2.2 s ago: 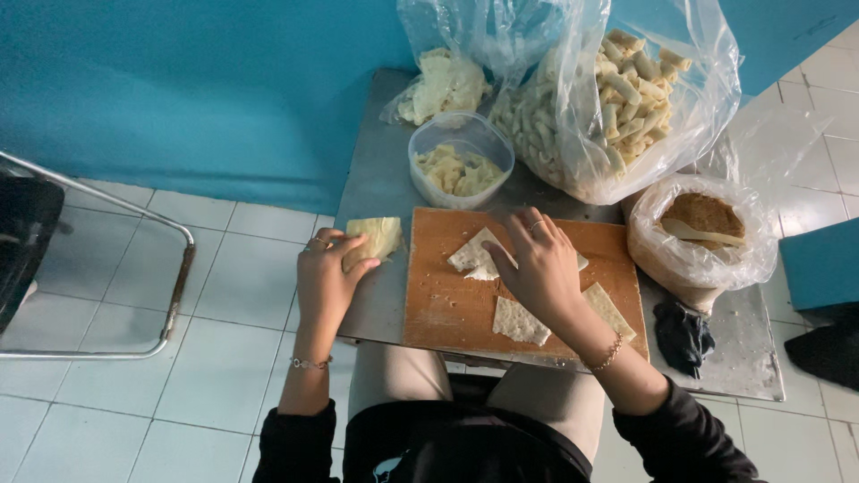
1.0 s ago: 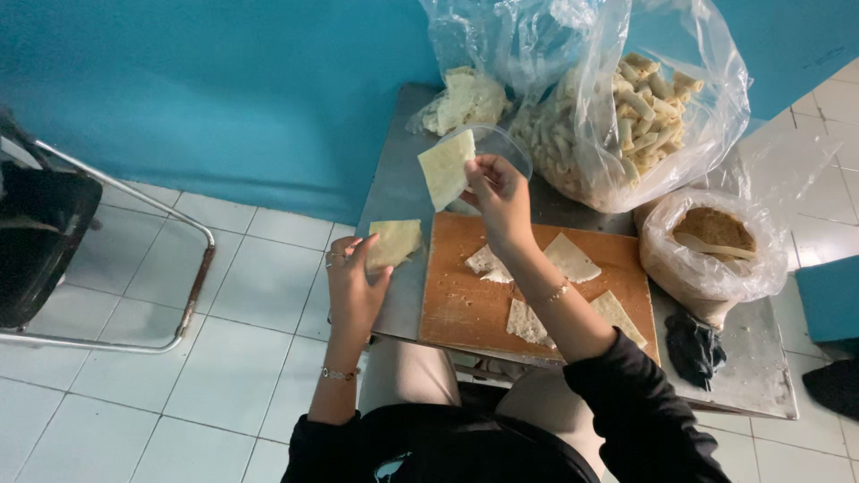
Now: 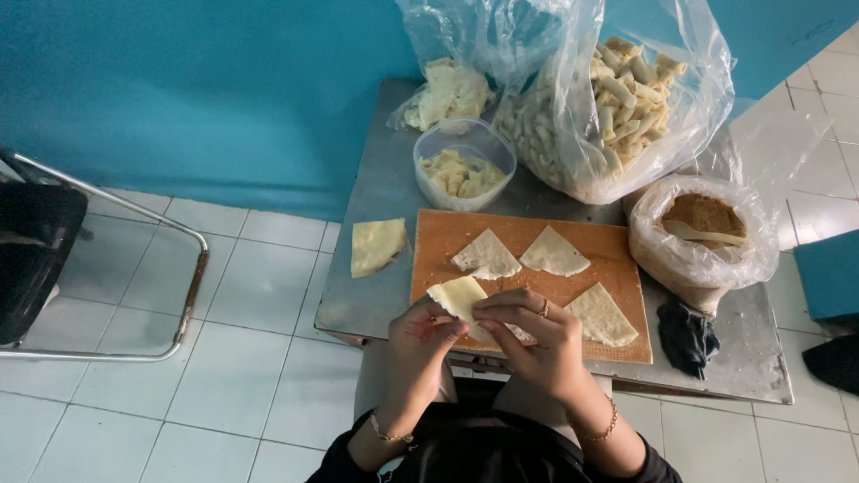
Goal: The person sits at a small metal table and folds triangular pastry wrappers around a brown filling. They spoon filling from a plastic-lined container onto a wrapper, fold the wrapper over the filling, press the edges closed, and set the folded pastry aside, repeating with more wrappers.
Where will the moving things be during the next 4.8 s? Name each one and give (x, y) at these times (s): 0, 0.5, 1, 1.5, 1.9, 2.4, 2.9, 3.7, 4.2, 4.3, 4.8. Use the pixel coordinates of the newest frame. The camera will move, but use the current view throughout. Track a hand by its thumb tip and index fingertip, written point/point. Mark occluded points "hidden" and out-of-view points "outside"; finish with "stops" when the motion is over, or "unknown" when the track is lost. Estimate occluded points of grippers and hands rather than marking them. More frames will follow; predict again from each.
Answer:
small stack of pale yellow wrappers: (459, 299) (470, 318) (471, 317) (470, 334) (474, 330) (380, 257) (364, 252) stops
triangular pastry wrapper: hidden hidden hidden hidden (494, 303) (503, 278) (457, 314) stops
left hand: (467, 326)/(462, 313) (465, 326)/(452, 319) (475, 334)/(465, 311) (454, 324)/(438, 306) (466, 340)/(455, 320) (366, 252)/(353, 238) (462, 336)/(466, 322) (475, 350)/(475, 333) (505, 301)/(493, 260) (499, 298)/(488, 264) (477, 283)/(480, 270)
right hand: (486, 323)/(482, 311) (491, 303)/(487, 302) (487, 313)/(486, 306) (495, 304)/(491, 305) (501, 302)/(501, 307) (505, 293)/(511, 296) (501, 233)/(495, 218) (485, 180)/(485, 168) (526, 271)/(505, 231) (522, 273)/(502, 234) (518, 268)/(498, 228)

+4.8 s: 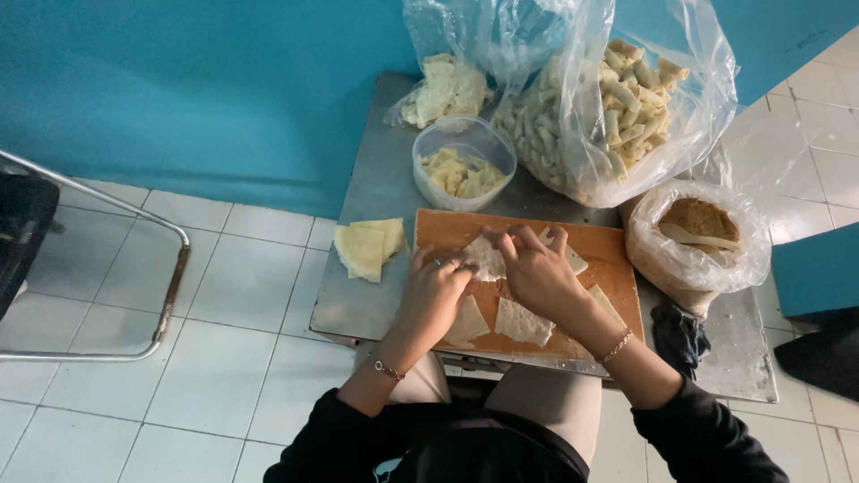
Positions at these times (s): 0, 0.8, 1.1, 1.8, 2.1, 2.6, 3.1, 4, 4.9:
left hand: (471, 282)/(474, 269) (460, 308)/(468, 282) (458, 306)/(466, 287) (493, 366)/(505, 339) (494, 362)/(503, 338) (495, 365)/(504, 340) (466, 352)/(472, 330) (464, 349)/(468, 332) (466, 353)/(470, 339)
right hand: (512, 267)/(492, 227) (443, 168)/(454, 174) (452, 159)/(462, 161) (544, 352)/(514, 304) (541, 349)/(513, 308) (533, 350)/(509, 320) (515, 337)/(505, 296) (520, 345)/(499, 319) (433, 159)/(456, 147)

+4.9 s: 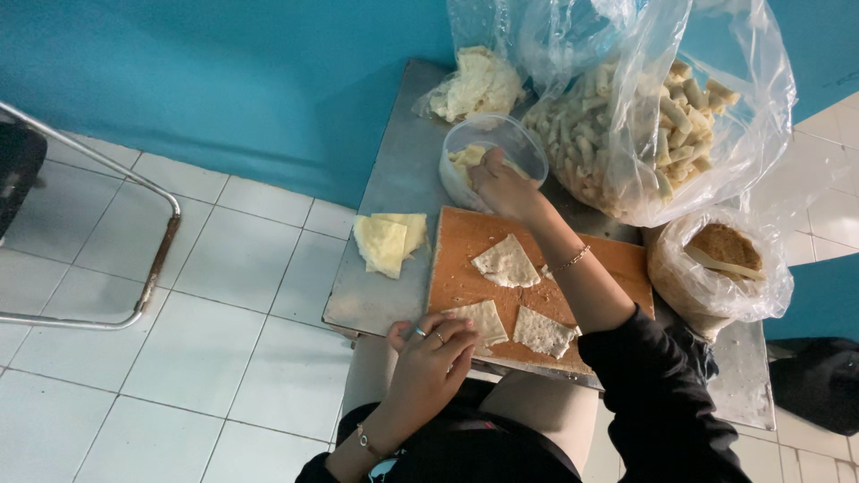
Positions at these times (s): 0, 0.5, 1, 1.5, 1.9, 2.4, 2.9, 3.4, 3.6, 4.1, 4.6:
left hand: (469, 352)/(475, 339) (469, 348)/(473, 335) (518, 297)/(539, 281) (525, 291)/(542, 271) (526, 288)/(545, 271) (528, 289)/(550, 268) (523, 310)/(532, 282) (534, 400)/(541, 367) (534, 398)/(538, 369) (535, 395)/(540, 367) (563, 378)/(576, 343)
right hand: (455, 153)/(478, 142) (508, 145)/(508, 130) (591, 272)/(570, 238) (572, 281)/(551, 259) (590, 273)/(568, 232) (596, 269)/(579, 239) (569, 246)/(572, 213) (446, 146)/(460, 155) (460, 138)/(475, 146) (474, 131)/(480, 136) (647, 321)/(659, 310)

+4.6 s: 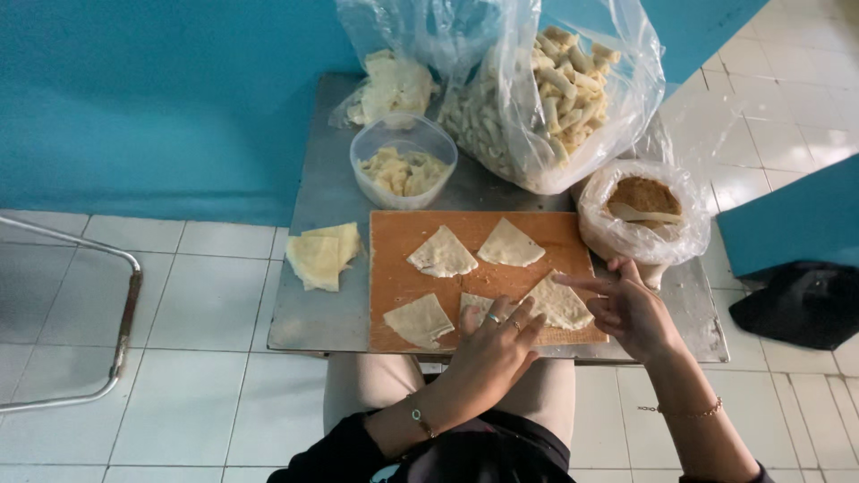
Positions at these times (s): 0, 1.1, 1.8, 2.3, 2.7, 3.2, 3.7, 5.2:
cream plastic spoon: (644, 216) (644, 216) (644, 216) (644, 216) (644, 216) (638, 210) (645, 210) (524, 296)
left hand: (535, 356)/(540, 319) (527, 351)/(523, 323) (537, 345)/(528, 309) (533, 343)/(530, 305) (525, 346)/(522, 302) (524, 344)/(523, 311) (458, 324)/(462, 303) (467, 335)/(496, 309)
right hand: (605, 284)/(614, 271) (567, 317)/(550, 292) (583, 317)/(564, 299) (595, 323)/(579, 285) (556, 319)/(541, 291) (648, 206)/(655, 202) (655, 200)/(647, 197) (558, 292)/(554, 287)

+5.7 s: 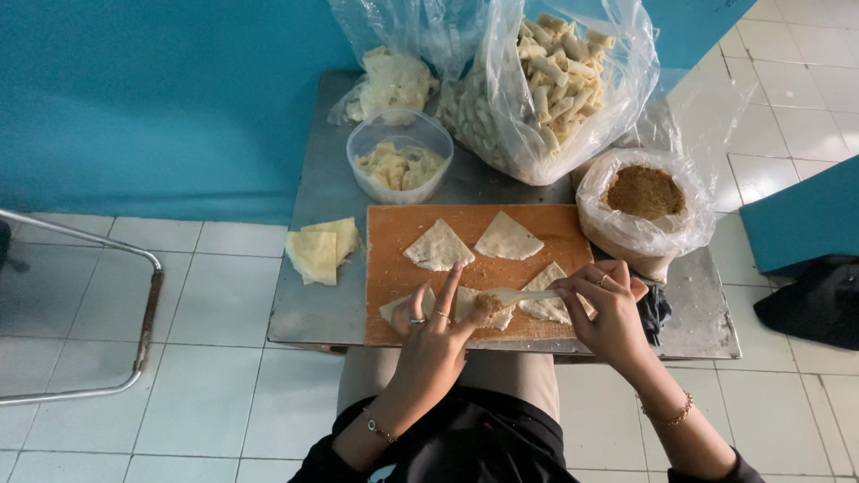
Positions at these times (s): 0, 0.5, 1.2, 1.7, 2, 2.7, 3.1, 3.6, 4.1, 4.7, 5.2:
cream plastic spoon: (522, 295) (523, 294) (588, 302) (593, 305) (594, 301) (536, 243) (546, 239) (664, 221) (643, 210) stops
left hand: (455, 341)/(490, 310) (454, 343)/(484, 318) (527, 320)/(559, 299) (517, 329)/(547, 308) (514, 335)/(539, 312) (463, 312)/(463, 311) (462, 313)/(460, 312) (446, 329)/(434, 319) (460, 327)/(455, 324) (471, 326)/(466, 301) (480, 339)/(484, 316)
right hand: (561, 295)/(556, 289) (568, 293)/(562, 289) (636, 316)/(623, 307) (640, 319)/(629, 312) (644, 314)/(630, 307) (587, 259)/(573, 251) (591, 253)/(582, 244) (720, 263)/(712, 255) (507, 319)/(511, 304) (494, 326)/(494, 301) (507, 346)/(493, 296)

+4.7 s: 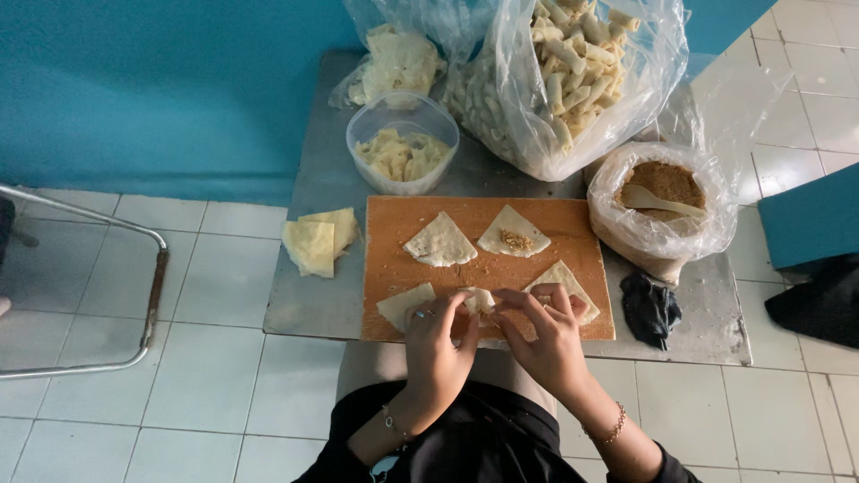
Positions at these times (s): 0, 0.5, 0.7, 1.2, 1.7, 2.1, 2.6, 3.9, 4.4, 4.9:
left hand: (474, 318)/(470, 293) (483, 332)/(488, 309) (482, 335)/(484, 306) (476, 331)/(478, 318) (488, 332)/(484, 311) (488, 327)/(487, 313) (484, 328)/(487, 317) (482, 316)/(480, 309) (471, 337)/(461, 318) (477, 330)/(478, 309)
right hand: (497, 319)/(499, 293) (510, 340)/(498, 289) (508, 330)/(489, 286) (501, 335)/(491, 310) (492, 319)/(483, 299) (493, 316)/(483, 294) (496, 318)/(494, 311) (489, 309)/(484, 303) (494, 316)/(486, 300) (489, 315)/(476, 295)

